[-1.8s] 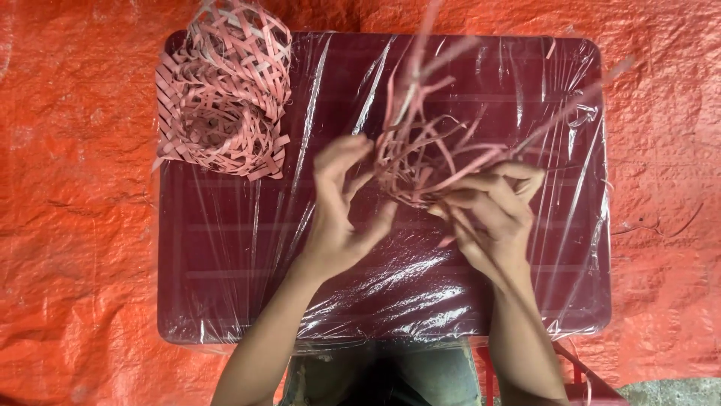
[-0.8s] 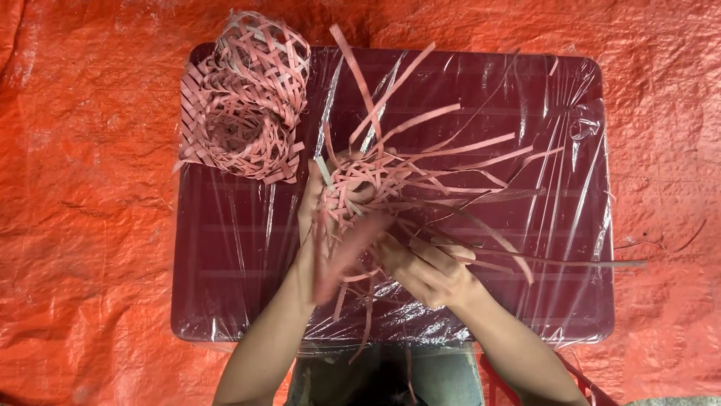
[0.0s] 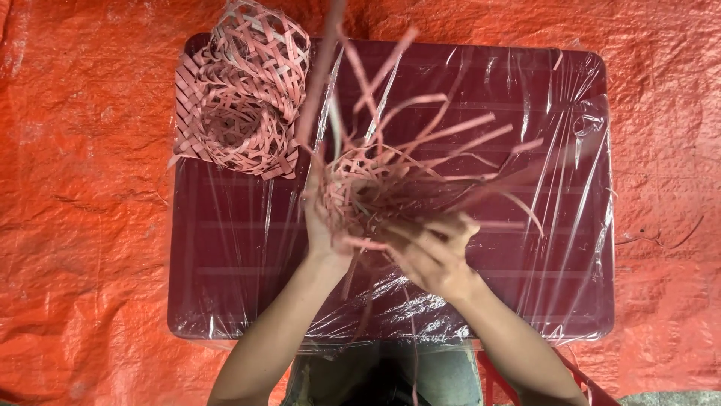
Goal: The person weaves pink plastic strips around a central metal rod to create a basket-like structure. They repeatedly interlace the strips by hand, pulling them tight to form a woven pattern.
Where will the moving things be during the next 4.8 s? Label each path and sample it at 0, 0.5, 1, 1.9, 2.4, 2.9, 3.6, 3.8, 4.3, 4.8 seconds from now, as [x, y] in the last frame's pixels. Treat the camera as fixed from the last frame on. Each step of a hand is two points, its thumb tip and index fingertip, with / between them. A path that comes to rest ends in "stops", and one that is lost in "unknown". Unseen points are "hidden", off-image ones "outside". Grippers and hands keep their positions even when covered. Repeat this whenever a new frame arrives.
unfinished pink woven basket with loose strips: [366, 197] [425, 186] [423, 192] [424, 183] [407, 172] [410, 172] [409, 175] [409, 175] [408, 177] [404, 181]
left hand: [326, 151]/[376, 150] [435, 241]/[427, 191] [427, 224]/[439, 207] [412, 213]/[434, 183] [399, 195]/[391, 155] [406, 197]/[405, 166] [413, 204]/[417, 171] [411, 201]/[414, 173] [412, 203]/[418, 173] [406, 204]/[414, 189]
right hand: [390, 250]/[380, 237] [448, 207]/[455, 212] [448, 202]/[447, 213] [425, 202]/[435, 188] [454, 196]/[451, 194] [434, 188]/[434, 175] [426, 185]/[425, 177] [420, 200]/[425, 185] [421, 193]/[417, 193] [414, 198]/[406, 200]

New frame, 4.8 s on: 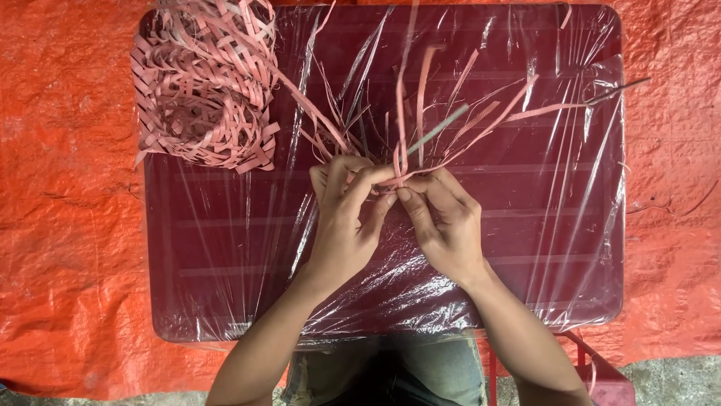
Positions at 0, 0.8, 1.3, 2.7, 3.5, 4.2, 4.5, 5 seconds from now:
unfinished pink woven basket with loose strips: [389, 169] [394, 167] [396, 167] [401, 173] [399, 177] [397, 176] [402, 178] [397, 182]
left hand: [393, 194]/[400, 178] [396, 194]/[413, 170] [393, 196]/[418, 174] [399, 194]/[412, 178] [393, 197]/[409, 196] [395, 193]/[403, 184] [414, 201]/[410, 182] [402, 194]/[403, 188]
right hand: [400, 188]/[391, 190] [429, 183]/[418, 177] [422, 181]/[425, 171] [437, 179]/[464, 173] [437, 179]/[420, 198] [434, 178]/[411, 191] [435, 177]/[450, 169] [418, 192]/[427, 183]

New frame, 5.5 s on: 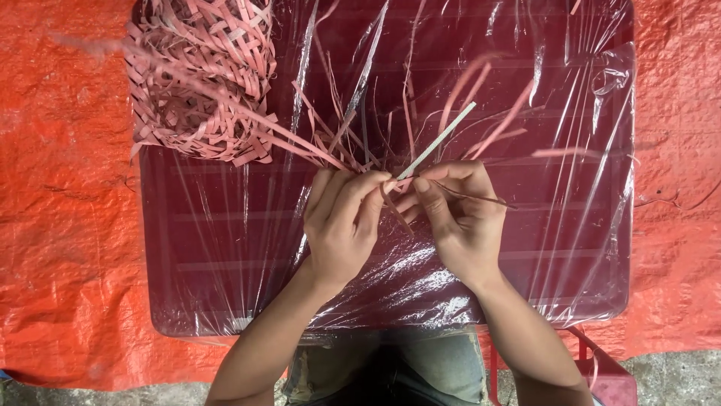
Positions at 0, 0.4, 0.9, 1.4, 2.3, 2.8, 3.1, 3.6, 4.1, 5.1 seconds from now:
unfinished pink woven basket with loose strips: [392, 177] [398, 171] [399, 171] [397, 172] [398, 165] [392, 158] [392, 160] [385, 164] [385, 163] [395, 157]
left hand: [385, 181]/[387, 178] [397, 182]/[407, 169] [391, 184]/[410, 163] [387, 192]/[414, 175] [387, 173]/[402, 159] [383, 181]/[425, 155] [392, 194]/[414, 170] [393, 182]/[376, 184] [395, 180]/[379, 171] [397, 192]/[406, 163]
right hand: [421, 182]/[424, 175] [430, 174]/[432, 170] [435, 168]/[434, 166] [428, 174]/[429, 166] [416, 173]/[443, 150] [412, 178]/[424, 158] [409, 179]/[416, 166] [411, 179]/[419, 168] [414, 183]/[420, 169] [421, 170]/[421, 162]

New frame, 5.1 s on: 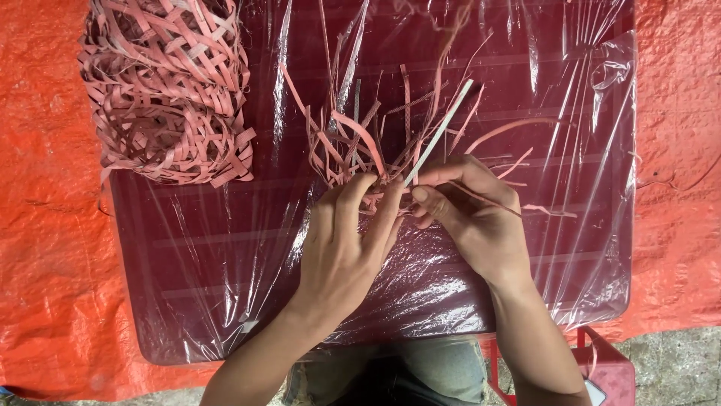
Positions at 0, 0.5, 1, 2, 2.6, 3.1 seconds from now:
unfinished pink woven basket with loose strips: [385, 180] [380, 182] [386, 185] [392, 183] [384, 182] [385, 165]
left hand: [389, 214]/[397, 186] [402, 216]/[397, 182] [397, 217]/[412, 193] [406, 210]/[376, 164] [401, 207]/[394, 173] [312, 198]/[313, 186]
right hand: [413, 196]/[414, 187] [417, 195]/[415, 186] [418, 201]/[416, 186] [444, 188]/[448, 190] [437, 184]/[447, 182] [467, 159]/[474, 158]

